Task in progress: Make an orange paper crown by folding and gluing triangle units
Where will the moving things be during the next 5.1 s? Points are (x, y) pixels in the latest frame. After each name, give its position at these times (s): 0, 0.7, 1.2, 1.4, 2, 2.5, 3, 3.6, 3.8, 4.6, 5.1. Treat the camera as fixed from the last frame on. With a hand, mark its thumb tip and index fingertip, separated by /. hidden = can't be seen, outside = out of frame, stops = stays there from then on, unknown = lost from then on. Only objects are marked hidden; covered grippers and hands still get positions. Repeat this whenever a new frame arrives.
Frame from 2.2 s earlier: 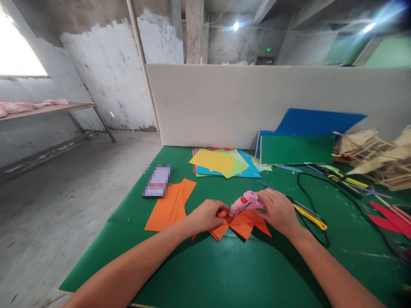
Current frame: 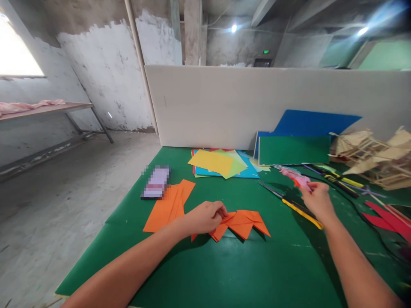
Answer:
pink hot glue gun: hidden (288, 184) (297, 187) stops
orange paper crown: (232, 223) (232, 223) (232, 221) (232, 221) (229, 223) (229, 224) (230, 223) (230, 223) (230, 222) (233, 225) (231, 215)
left hand: (219, 218)/(227, 217) (221, 221)/(227, 217) (221, 220)/(231, 209) (221, 221)/(232, 198) (220, 220)/(227, 215) (223, 221)/(227, 223) (222, 221)/(227, 222) (224, 222)/(228, 217) (223, 222)/(229, 215) (232, 222)/(235, 211) (233, 202)/(227, 191)

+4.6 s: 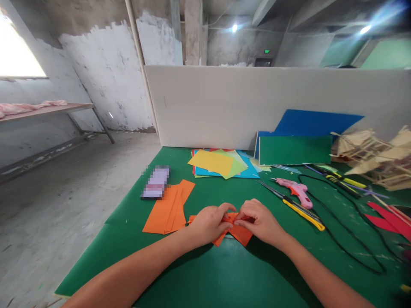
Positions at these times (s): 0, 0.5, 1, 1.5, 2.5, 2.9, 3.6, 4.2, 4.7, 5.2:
orange paper crown: (231, 227) (229, 216) (228, 199) (229, 190) (230, 173) (230, 170) (229, 167) (218, 169) (226, 172) (221, 173)
left hand: (230, 224)/(234, 212) (231, 204)/(225, 193) (211, 187)/(212, 184) (202, 182)/(205, 186) (216, 179)/(210, 169) (212, 169)/(207, 160) (208, 159)/(214, 164) (198, 157)/(203, 168) (204, 158)/(207, 169) (197, 157)/(203, 171)
right hand: (233, 221)/(239, 225) (268, 189)/(256, 179) (249, 206)/(236, 202) (256, 195)/(249, 188) (251, 179)/(250, 174) (251, 174)/(246, 167) (251, 170)/(251, 166) (244, 175)/(227, 175) (239, 178)/(234, 178) (243, 173)/(237, 175)

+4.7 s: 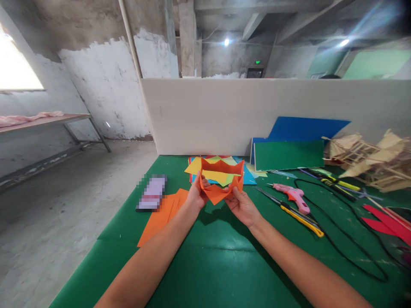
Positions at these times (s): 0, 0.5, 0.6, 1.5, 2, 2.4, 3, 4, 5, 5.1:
orange paper crown: (221, 181) (215, 183) (216, 183) (218, 170) (221, 171) (218, 169) (218, 169) (217, 170) (219, 168) (221, 168)
stack of orange paper strips: (162, 216) (162, 216) (162, 216) (162, 216) (162, 216) (162, 216) (174, 228) stops
right hand: (234, 187)/(228, 187) (237, 183)/(232, 185) (236, 183)/(234, 185) (236, 170)/(235, 163) (270, 191)/(266, 181) (280, 203)/(282, 200) (248, 187)/(244, 176) (228, 180)/(229, 177) (226, 177)/(230, 174) (228, 175)/(230, 169)

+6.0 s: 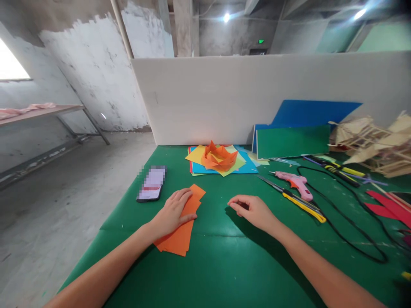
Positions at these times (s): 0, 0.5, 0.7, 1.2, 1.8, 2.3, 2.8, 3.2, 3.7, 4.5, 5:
stack of orange paper strips: (180, 222) (183, 222) (184, 221) (181, 232) (210, 198) (212, 206) (214, 205) (215, 215) (221, 190) (220, 193) (217, 193)
left hand: (196, 213)/(195, 193) (195, 230)/(184, 199) (197, 228)/(190, 197) (196, 227)/(186, 193) (184, 240)/(176, 205) (210, 200)/(203, 180) (220, 200)/(218, 189) (219, 208)/(219, 199) (207, 192)/(203, 183) (204, 194)/(206, 185) (203, 194)/(204, 187)
right hand: (231, 204)/(229, 206) (193, 208)/(191, 188) (193, 209)/(191, 186) (190, 219)/(185, 190) (221, 190)/(232, 167) (225, 194)/(231, 165) (218, 195)/(231, 163) (228, 195)/(223, 189) (234, 191)/(238, 179) (235, 189)/(233, 179) (235, 191)/(226, 189)

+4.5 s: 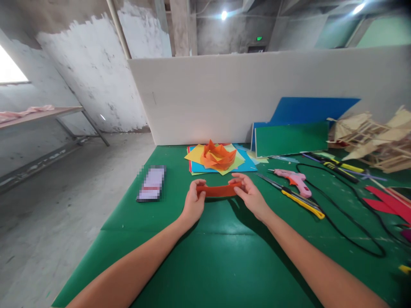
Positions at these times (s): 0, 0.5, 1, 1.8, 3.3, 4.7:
stack of orange paper strips: (219, 191) (216, 191) (216, 191) (216, 191) (223, 200) (228, 202)
left hand: (203, 192)/(205, 183) (202, 192)/(203, 185) (201, 193)/(200, 184) (199, 191)/(201, 184) (217, 195)/(214, 188) (220, 191)/(214, 189)
right hand: (234, 187)/(232, 177) (234, 189)/(225, 187) (234, 190)/(225, 186) (232, 190)/(225, 187) (234, 188)/(233, 186) (230, 188)/(225, 184)

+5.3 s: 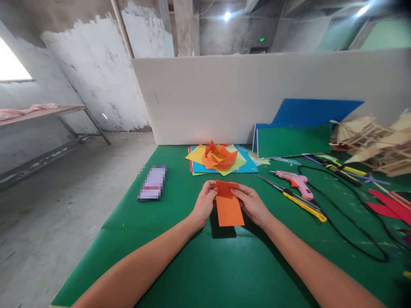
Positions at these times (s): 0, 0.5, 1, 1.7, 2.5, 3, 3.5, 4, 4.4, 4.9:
stack of orange paper strips: (229, 204) (231, 207) (229, 211) (229, 215) (226, 214) (222, 198) (234, 193) (229, 188) (230, 182) (230, 183)
left hand: (221, 189)/(219, 187) (218, 191)/(218, 191) (227, 192)/(225, 195) (228, 193)/(223, 199) (226, 193)/(222, 198) (215, 183)/(215, 184) (225, 190)/(227, 197) (225, 193)/(226, 189) (224, 190)/(225, 187) (224, 188)/(220, 187)
right hand: (232, 190)/(226, 186) (233, 192)/(231, 193) (232, 195)/(228, 195) (230, 196)/(227, 197) (226, 193)/(229, 199) (226, 198)/(227, 188) (241, 183)/(245, 176) (242, 180)/(248, 173) (236, 187)/(239, 183) (236, 188)/(238, 190)

